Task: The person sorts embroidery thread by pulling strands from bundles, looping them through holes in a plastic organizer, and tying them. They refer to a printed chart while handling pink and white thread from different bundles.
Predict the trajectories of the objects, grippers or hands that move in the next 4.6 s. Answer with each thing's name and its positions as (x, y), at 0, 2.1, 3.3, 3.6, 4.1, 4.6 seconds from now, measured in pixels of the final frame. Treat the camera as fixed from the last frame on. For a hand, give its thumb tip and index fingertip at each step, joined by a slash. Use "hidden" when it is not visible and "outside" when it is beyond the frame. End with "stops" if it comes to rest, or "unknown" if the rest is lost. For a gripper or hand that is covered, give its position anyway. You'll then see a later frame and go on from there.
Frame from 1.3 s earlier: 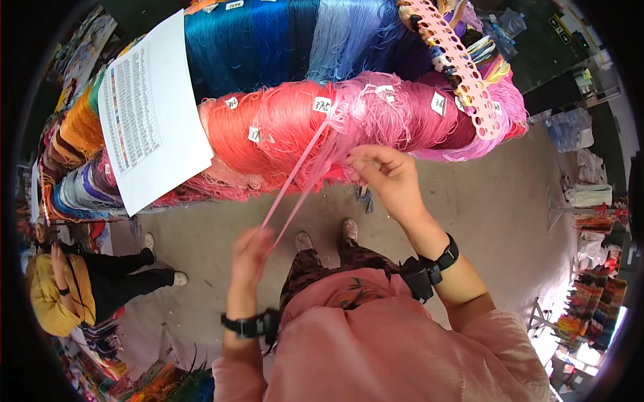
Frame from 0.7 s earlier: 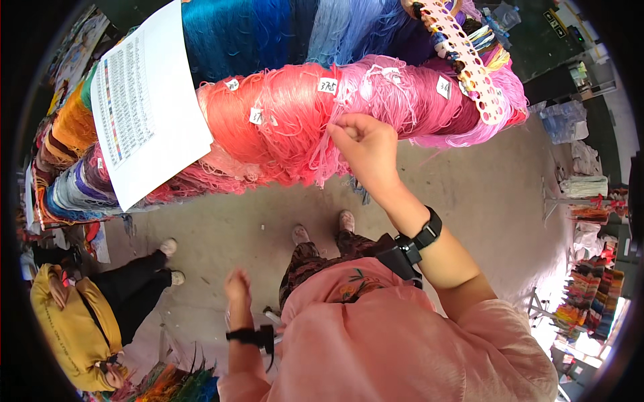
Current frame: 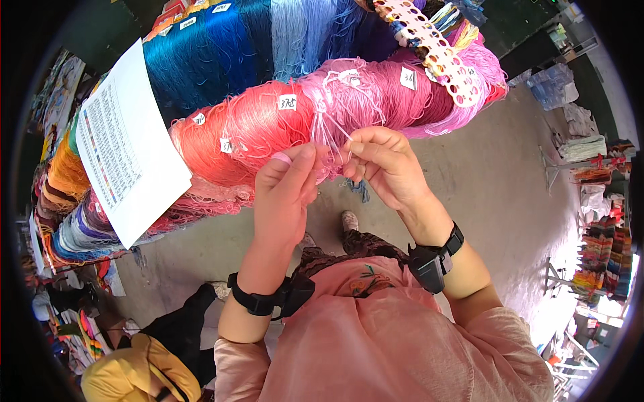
bunch of pink thread strands: (320, 153) (285, 257) (333, 158) (279, 205) (261, 332) (259, 208)
left hand: (306, 150)/(324, 148) (253, 295)/(256, 299) (320, 132)/(338, 132) (259, 223)/(269, 224) (268, 339)/(267, 338) (263, 203)/(281, 206)
right hand: (358, 143)/(349, 145) (311, 148)/(310, 142) (348, 166)/(342, 170) (332, 173)/(322, 169) (313, 151)/(308, 143) (342, 145)/(334, 146)

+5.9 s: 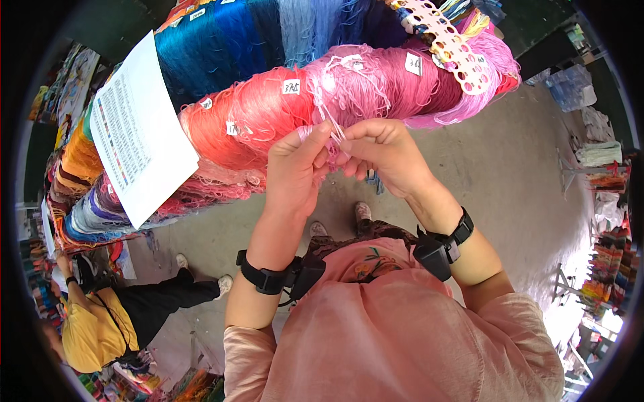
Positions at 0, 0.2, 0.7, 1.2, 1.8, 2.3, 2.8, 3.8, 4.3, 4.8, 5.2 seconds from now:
bunch of pink thread strands: (333, 141) (332, 142) (329, 140) (302, 131) (268, 217) (240, 326) (180, 270) (240, 144) (290, 43) (571, 23) (484, 38)
left hand: (324, 125)/(331, 139) (330, 125)/(337, 135) (321, 127)/(333, 130) (313, 127)/(323, 130) (230, 284)/(232, 284) (220, 324)/(222, 325) (171, 277)/(182, 282) (221, 204)/(228, 205) (278, 175)/(290, 176) (343, 193)/(352, 186) (446, 103)/(449, 100)
right hand: (345, 145)/(341, 146) (344, 144)/(339, 148) (355, 135)/(347, 138) (368, 134)/(361, 131) (327, 109)/(311, 94) (328, 118)/(319, 97) (198, 278)/(195, 269) unknown

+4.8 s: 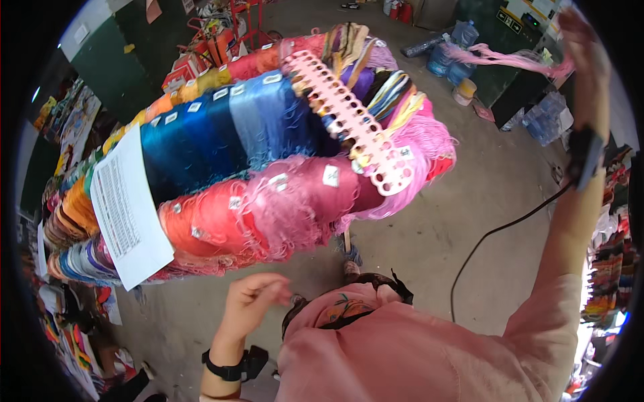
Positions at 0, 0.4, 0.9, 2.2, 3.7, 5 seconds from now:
bunch of pink thread strands: (508, 60) (407, 121) (397, 136) (360, 183) (349, 173) (340, 207)
pink plastic thread organizer: (347, 116) (347, 116) (343, 111) (340, 117) (334, 114) (333, 120)
left hand: (277, 286)/(286, 281) (364, 202)/(371, 196) (373, 180)/(381, 171) (332, 200)/(341, 196) (331, 200)/(340, 197) (307, 217)/(317, 215)

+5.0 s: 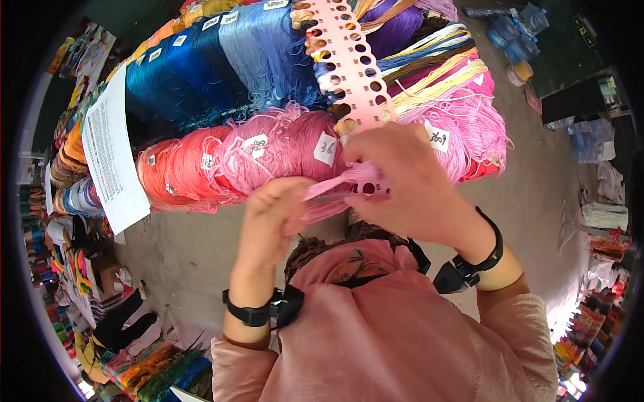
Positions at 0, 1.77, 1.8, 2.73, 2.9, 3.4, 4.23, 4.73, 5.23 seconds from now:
pink plastic thread organizer: (352, 70) (336, 54) (336, 54) (336, 54) (336, 54) (336, 54) (336, 54) (336, 54) hidden
left hand: (296, 188)/(309, 187) (100, 172)/(102, 171) (100, 172)/(102, 171) (99, 174)/(101, 170) (99, 174)/(101, 172) (100, 174)/(101, 172) (111, 202)/(107, 194) (181, 282)/(186, 282) (131, 264)/(133, 261)
right hand: (369, 181)/(361, 162) (206, 154)/(208, 132) (205, 154)/(208, 132) (201, 154)/(204, 135) (201, 154)/(204, 135) (198, 156)/(197, 138) (203, 157)/(203, 133) (171, 176)/(167, 148) (56, 249)/(55, 247)

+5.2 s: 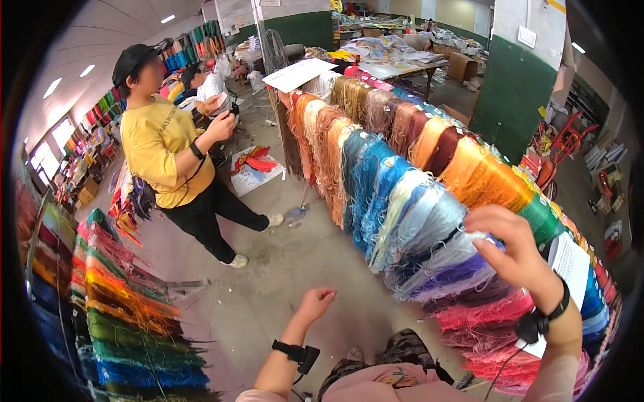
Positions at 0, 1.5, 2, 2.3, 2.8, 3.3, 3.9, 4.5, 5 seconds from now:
left hand: (332, 296)/(333, 294) (260, 281)/(263, 282) (255, 300)/(256, 303) (265, 254)/(267, 255) (337, 133)/(343, 135) (325, 84)/(328, 84) (324, 74)/(327, 75) (330, 83)/(335, 84) (338, 82)/(341, 83)
right hand: (482, 243)/(476, 231) (375, 175)/(366, 148) (333, 212)/(333, 194) (361, 189)/(359, 174) (403, 186)/(411, 167) (404, 187)/(411, 166) (345, 82)/(339, 76) (357, 91)/(352, 84) (354, 92)/(349, 82)

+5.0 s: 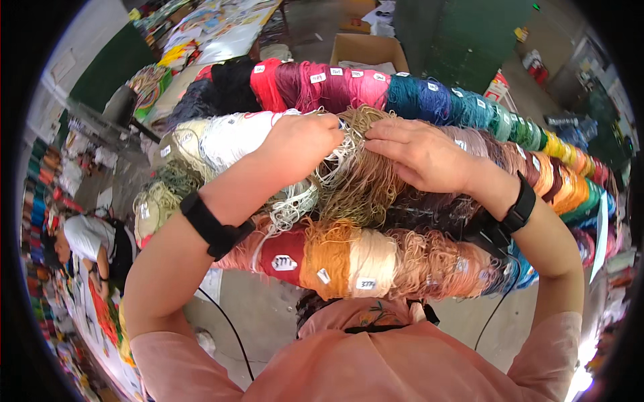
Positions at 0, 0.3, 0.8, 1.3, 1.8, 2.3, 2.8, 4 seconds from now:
bunch of white thread strands: (337, 156) (312, 150) (310, 154) (325, 178) (313, 179) (315, 195) (317, 204) (217, 222)
left hand: (321, 148)/(328, 144) (296, 152)/(299, 147) (292, 151)/(299, 151) (318, 153)/(333, 163) (305, 147)/(317, 157) (306, 172)/(326, 178) (307, 181)/(327, 189) (82, 324)/(78, 317)
right hand: (401, 164)/(374, 144) (360, 157)/(350, 144) (317, 170)/(309, 171) (349, 185)/(336, 187) (375, 186)/(367, 183) (328, 193)/(319, 193) (327, 205)/(321, 205) (326, 105)/(317, 108)

